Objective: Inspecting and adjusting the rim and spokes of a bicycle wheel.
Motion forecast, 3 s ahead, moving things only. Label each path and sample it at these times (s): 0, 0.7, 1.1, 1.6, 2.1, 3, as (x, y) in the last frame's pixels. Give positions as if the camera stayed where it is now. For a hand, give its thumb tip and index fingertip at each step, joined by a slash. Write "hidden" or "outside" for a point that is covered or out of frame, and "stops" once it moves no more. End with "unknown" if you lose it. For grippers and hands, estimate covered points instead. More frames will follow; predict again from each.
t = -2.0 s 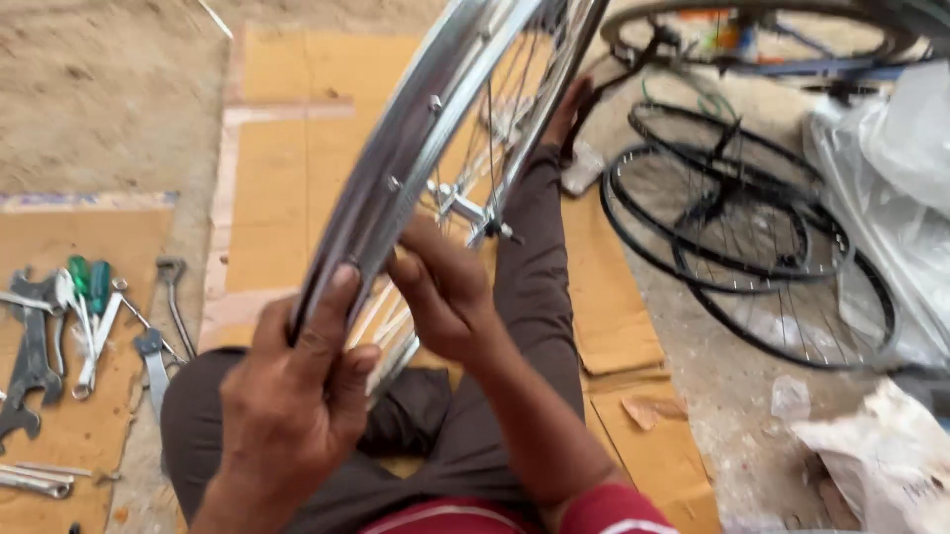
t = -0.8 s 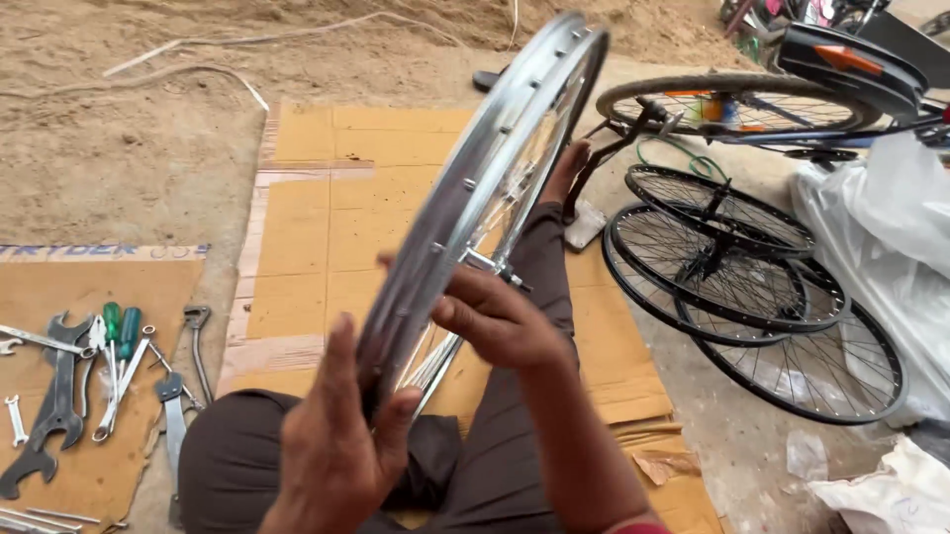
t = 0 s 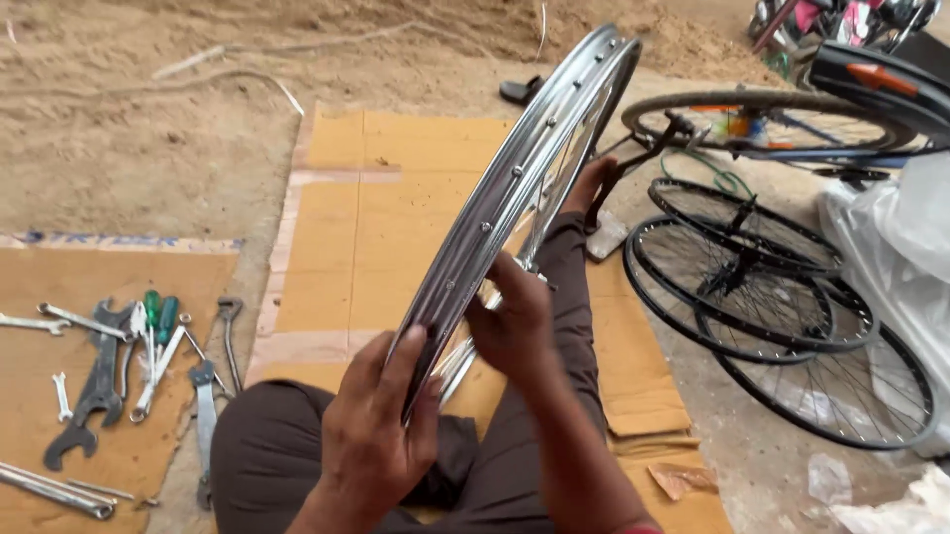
silver spoked bicycle wheel: (517, 215) (512, 208) (507, 211) (519, 207) (518, 203) (549, 222)
left hand: (436, 385)/(405, 329) (397, 379)/(409, 302) (397, 377)/(402, 308) (431, 379)/(425, 317) (433, 356)/(418, 295) (465, 393)/(461, 330)
right hand: (461, 283)/(474, 252) (485, 289)/(488, 275) (480, 311)/(479, 311) (445, 300)/(462, 274) (439, 302)/(464, 284) (520, 313)/(479, 283)

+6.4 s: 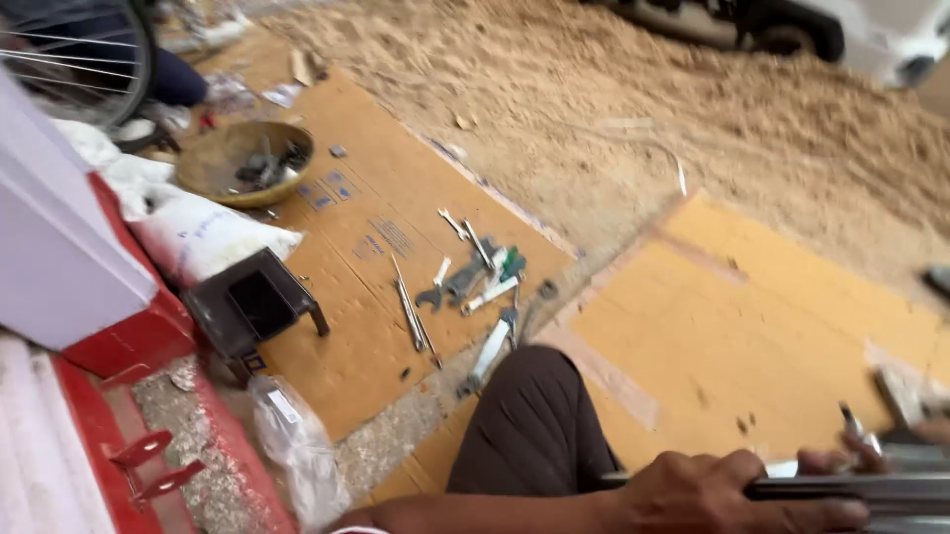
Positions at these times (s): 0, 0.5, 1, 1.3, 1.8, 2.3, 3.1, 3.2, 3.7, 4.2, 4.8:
silver spoked bicycle wheel: (846, 492) outside outside (931, 398) (931, 384) (923, 384) (927, 413) (938, 402) (908, 434) (888, 439) outside
small metal spoke key: hidden hidden hidden (779, 461) (765, 445) (757, 459) (745, 481) hidden hidden hidden hidden
left hand: (770, 533)/(810, 501) (752, 508)/(783, 444) (685, 481)/(756, 441) (708, 477)/(745, 419) (710, 458)/(740, 401) (707, 455)/(737, 400) (741, 485)/(775, 438) (738, 478)/(768, 431) (733, 488)/(767, 442) (761, 497)/(789, 446) (773, 498)/(762, 397)

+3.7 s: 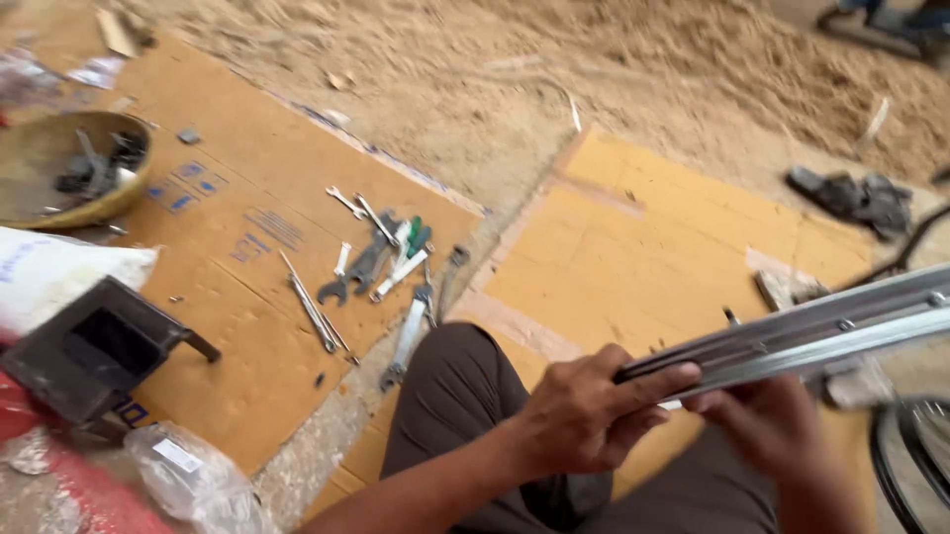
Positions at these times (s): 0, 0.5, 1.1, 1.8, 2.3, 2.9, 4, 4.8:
silver spoked bicycle wheel: (816, 337) (799, 343) (889, 333) (917, 337) (909, 333) (949, 315) (919, 331) (944, 333)
left hand: (668, 427)/(693, 378) (694, 432)/(714, 378) (705, 434)/(681, 337) (688, 420)/(755, 387) (673, 407)/(754, 366) (711, 413)/(775, 359) (729, 432)/(755, 377) (746, 455)/(787, 401)
right hand: (695, 428)/(664, 391) (775, 378)/(809, 356) (757, 418)/(719, 368) (776, 364)/(824, 345) (780, 357)/(817, 336) (786, 376)/(793, 368) unknown

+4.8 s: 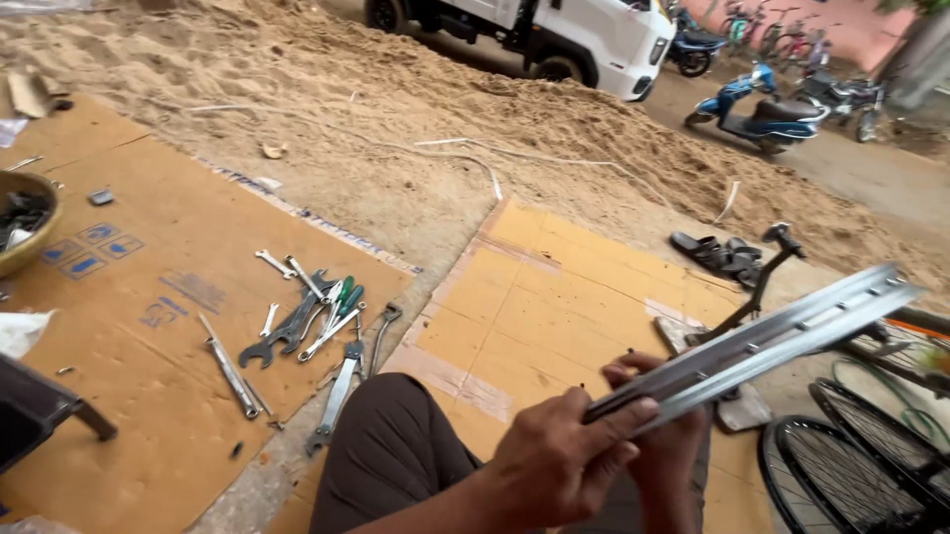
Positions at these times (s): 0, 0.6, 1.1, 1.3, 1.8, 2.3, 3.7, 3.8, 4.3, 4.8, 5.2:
silver spoked bicycle wheel: (750, 349) (734, 366) (737, 370) (722, 365) (703, 348) (692, 365) (704, 340) (689, 334) (699, 355) (695, 340) (687, 352)
left hand: (634, 456)/(655, 405) (610, 464)/(615, 391) (626, 459)/(593, 364) (614, 454)/(586, 367) (586, 438)/(594, 380) (561, 445)/(607, 377) (597, 436)/(611, 385) (588, 436)/(602, 385) (588, 437)/(569, 365) (605, 448)/(567, 373) (604, 454)/(568, 380)
right hand: (669, 397)/(658, 373) (647, 416)/(664, 384) (608, 400)/(620, 390) (627, 401)/(625, 379) (638, 385)/(649, 356) (653, 356)/(666, 332) (598, 378)/(621, 364) (601, 386)/(619, 364) (643, 412)/(619, 383) (604, 393)/(626, 363) (586, 401)/(613, 394)

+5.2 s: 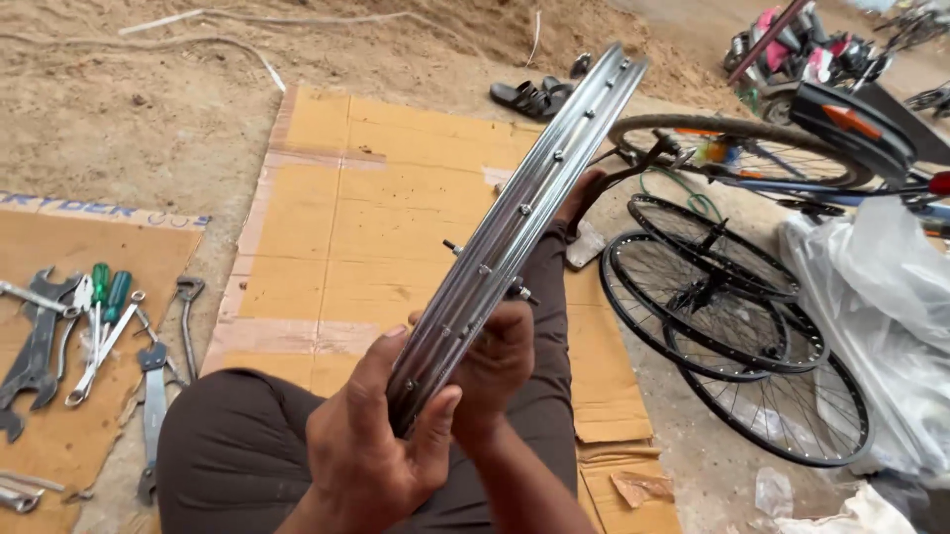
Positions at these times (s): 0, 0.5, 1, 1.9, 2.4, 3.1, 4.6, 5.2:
silver spoked bicycle wheel: (512, 237) (531, 212) (513, 240) (551, 218) (541, 210) (562, 234) (517, 254) (508, 240)
left hand: (451, 389)/(385, 326) (460, 386)/(443, 327) (421, 355)/(417, 293) (419, 371)/(422, 309) (422, 366)/(423, 305) (423, 401)/(430, 343) (445, 391)/(430, 318) (459, 377)/(447, 323)
right hand: (422, 326)/(448, 306) (516, 257)/(518, 245) (468, 280)/(476, 264) (432, 321)/(425, 299) (403, 309)/(419, 285) (409, 328)/(423, 295) (498, 312)/(485, 290) (484, 310)/(466, 280)

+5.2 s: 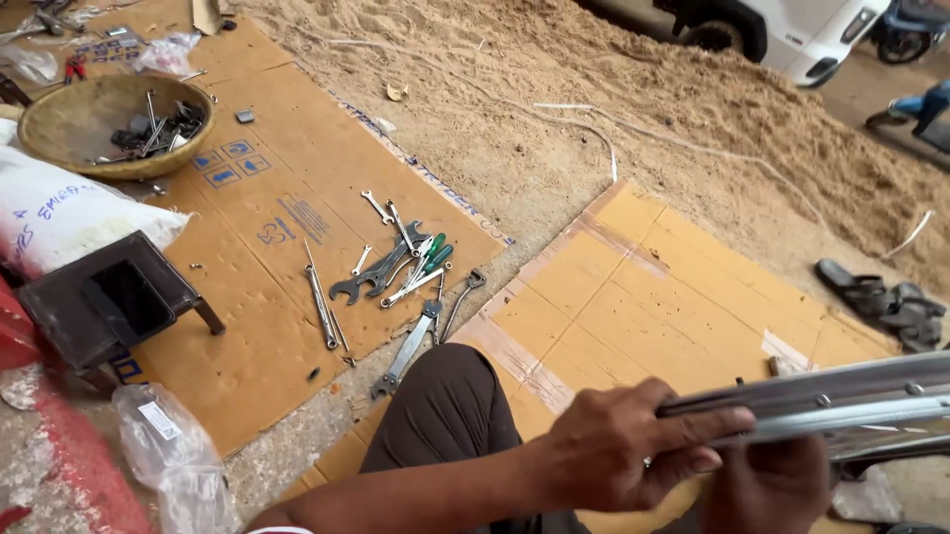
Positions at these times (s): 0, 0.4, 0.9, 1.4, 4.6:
silver spoked bicycle wheel: (831, 408) (823, 405) (924, 394) (921, 425) hidden
left hand: (715, 478)/(739, 426) (707, 470)/(733, 424) (719, 463)/(730, 383) (727, 463)/(716, 367) unknown
right hand: (734, 450)/(729, 411) (745, 443)/(736, 405) (727, 413)/(752, 425) (728, 432)/(762, 415) unknown

